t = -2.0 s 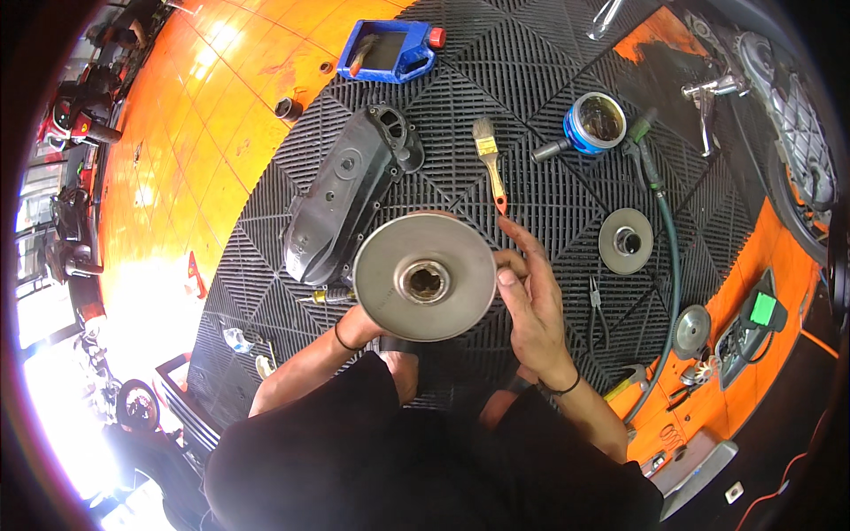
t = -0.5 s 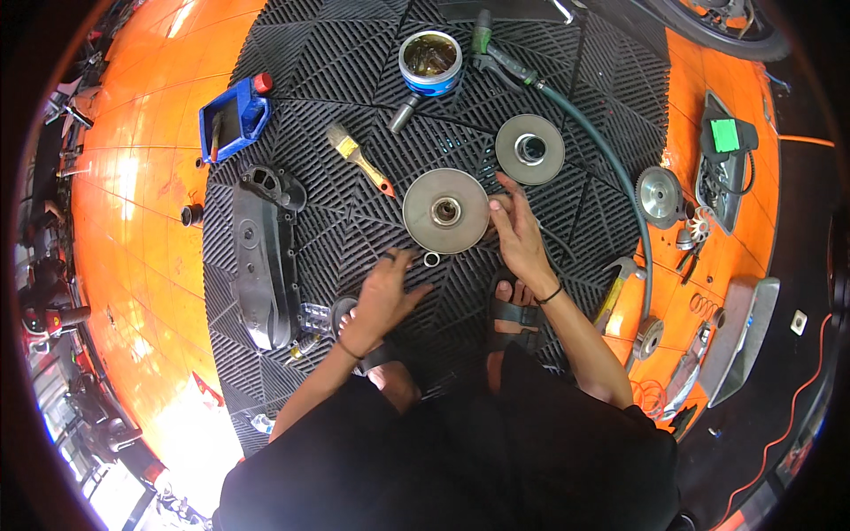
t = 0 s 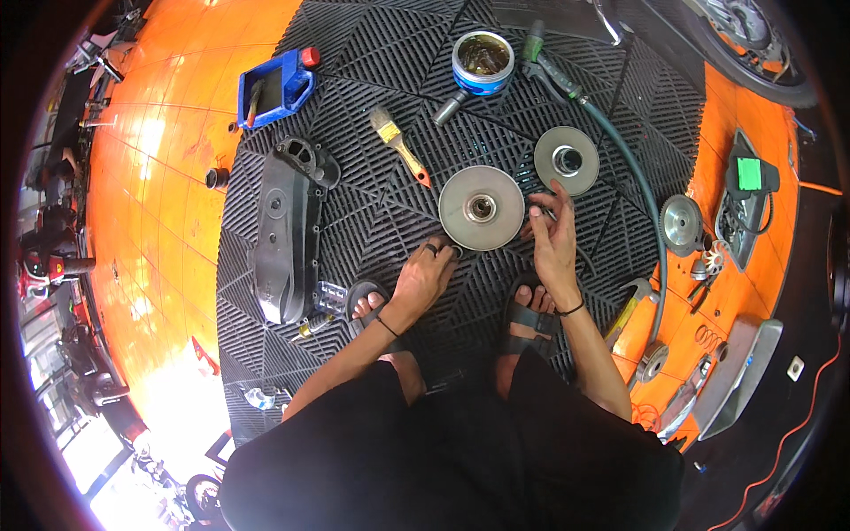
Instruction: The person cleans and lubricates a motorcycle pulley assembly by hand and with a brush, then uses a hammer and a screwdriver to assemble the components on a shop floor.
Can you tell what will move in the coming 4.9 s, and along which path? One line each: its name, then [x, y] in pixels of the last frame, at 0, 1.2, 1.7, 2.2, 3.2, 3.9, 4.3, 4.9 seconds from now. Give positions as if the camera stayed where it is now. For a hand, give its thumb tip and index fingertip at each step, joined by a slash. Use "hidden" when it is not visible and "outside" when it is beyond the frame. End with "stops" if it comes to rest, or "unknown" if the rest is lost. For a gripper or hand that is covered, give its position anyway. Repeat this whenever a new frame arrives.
small silver needle bearing: [453, 252] [369, 230] [340, 232] [285, 246] [317, 238] [338, 240] [363, 243] [360, 243]
left hand: [453, 268]/[453, 253] [384, 255]/[372, 239] [322, 239]/[325, 231] [250, 246]/[297, 245] [297, 256]/[313, 218] [307, 248]/[349, 216] [345, 261]/[367, 220] [352, 261]/[355, 220]
right hand: [533, 211]/[555, 182] [545, 218]/[568, 184] [529, 102]/[527, 64] [513, 88]/[515, 64] [520, 67]/[516, 41] [434, 303]/[386, 212] [429, 305]/[371, 241] [449, 249]/[372, 235]

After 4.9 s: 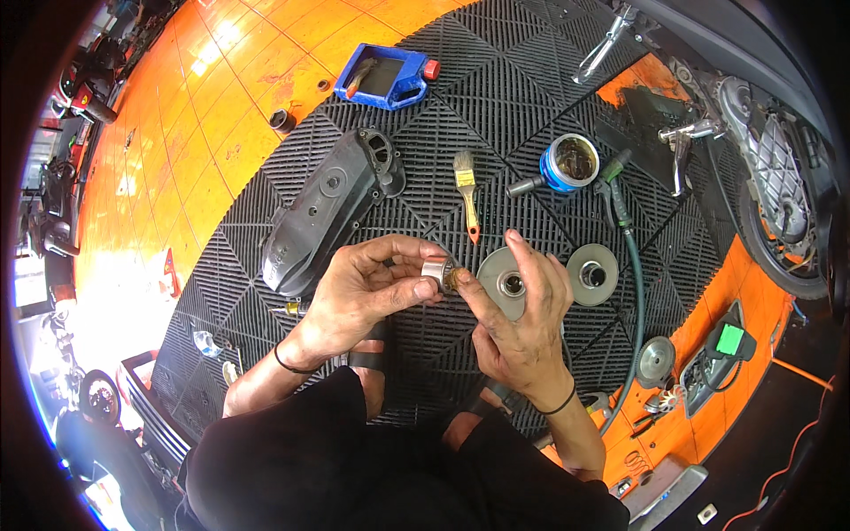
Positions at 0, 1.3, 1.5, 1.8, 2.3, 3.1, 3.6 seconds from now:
small silver needle bearing: [440, 275] [433, 263] [442, 275] [443, 291] [441, 292] [440, 284] [432, 270]
left hand: [429, 288]/[437, 251] [420, 282]/[430, 238] [428, 299]/[441, 253] [431, 310]/[449, 270] [426, 298]/[440, 265] [419, 287]/[439, 255] [414, 276]/[429, 242]
right hand: [493, 310]/[456, 275] [497, 328]/[460, 287] [510, 307]/[466, 289] [515, 297]/[452, 300] [492, 305]/[443, 293] [459, 341]/[453, 266] [476, 339]/[468, 274]

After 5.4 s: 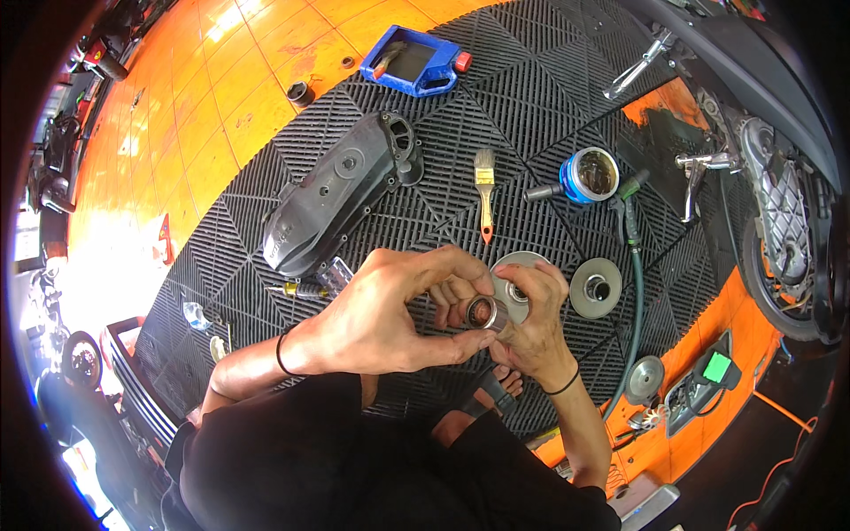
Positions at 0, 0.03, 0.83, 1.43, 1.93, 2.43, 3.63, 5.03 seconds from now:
small silver needle bearing: [486, 313] [486, 313] [472, 286] [475, 300] [467, 303] [479, 287] [452, 229] [385, 208]
left hand: [478, 338]/[484, 290] [476, 338]/[485, 290] [460, 293]/[475, 253] [457, 319]/[476, 287] [464, 308]/[474, 291] [465, 303]/[487, 273] [441, 247]/[449, 202] [370, 235]/[384, 192]
right hand: [499, 310]/[465, 317] [495, 316]/[465, 319] [497, 340]/[491, 294] [517, 375]/[476, 295] [483, 344]/[467, 304] [476, 340]/[477, 282] [524, 435]/[557, 443] unknown

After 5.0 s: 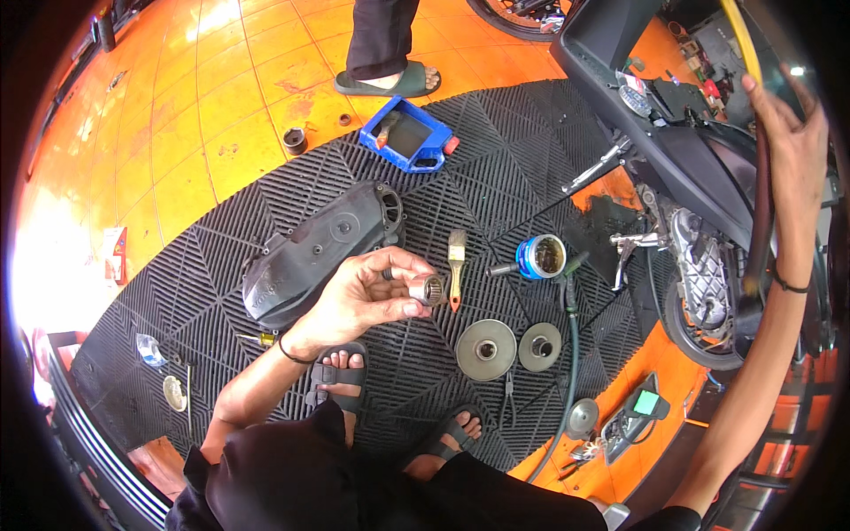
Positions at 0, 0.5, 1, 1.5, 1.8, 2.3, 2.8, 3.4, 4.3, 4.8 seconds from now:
small silver needle bearing: [428, 289] [475, 325] [507, 353] [495, 341] [487, 330] [492, 351] [486, 347] [492, 357] [492, 350] [484, 345]
left hand: [417, 311]/[423, 275] [461, 343]/[475, 308] [496, 373]/[510, 337] [485, 362]/[487, 330] [480, 348]/[481, 321] [478, 367]/[491, 339] [470, 359]/[481, 345] [473, 369]/[494, 342] [472, 361]/[495, 335] [484, 345]/[483, 338]
right hand: [755, 129]/[757, 77] [552, 430]/[552, 296] [502, 438]/[525, 340] [521, 369]/[527, 326] [516, 368]/[510, 343] [475, 406]/[518, 329] [506, 417]/[503, 369] [506, 409]/[496, 357] [543, 406]/[495, 349] [510, 406]/[482, 349]

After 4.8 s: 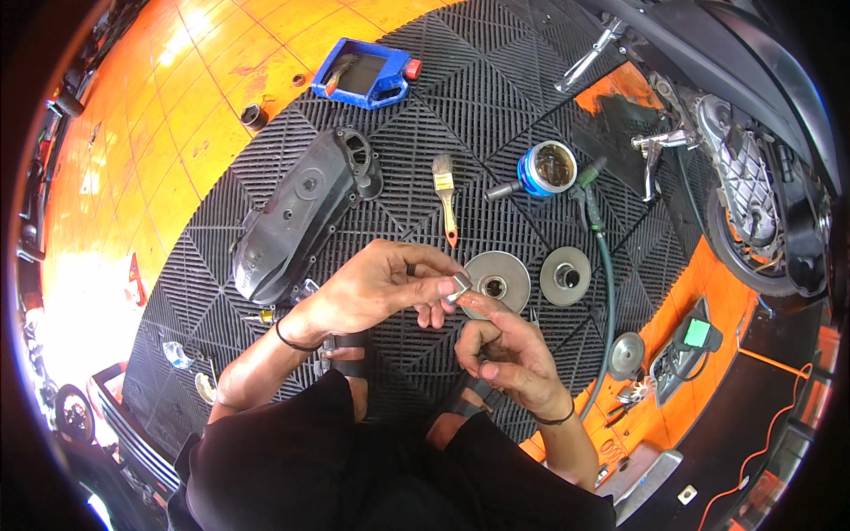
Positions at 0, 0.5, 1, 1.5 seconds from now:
left hand: [453, 288]/[462, 278] [443, 301]/[456, 281] [450, 311]/[469, 271] [457, 315]/[466, 269]
right hand: [493, 368]/[458, 293] [465, 351]/[451, 292] [565, 319]/[481, 288] [544, 324]/[475, 289]

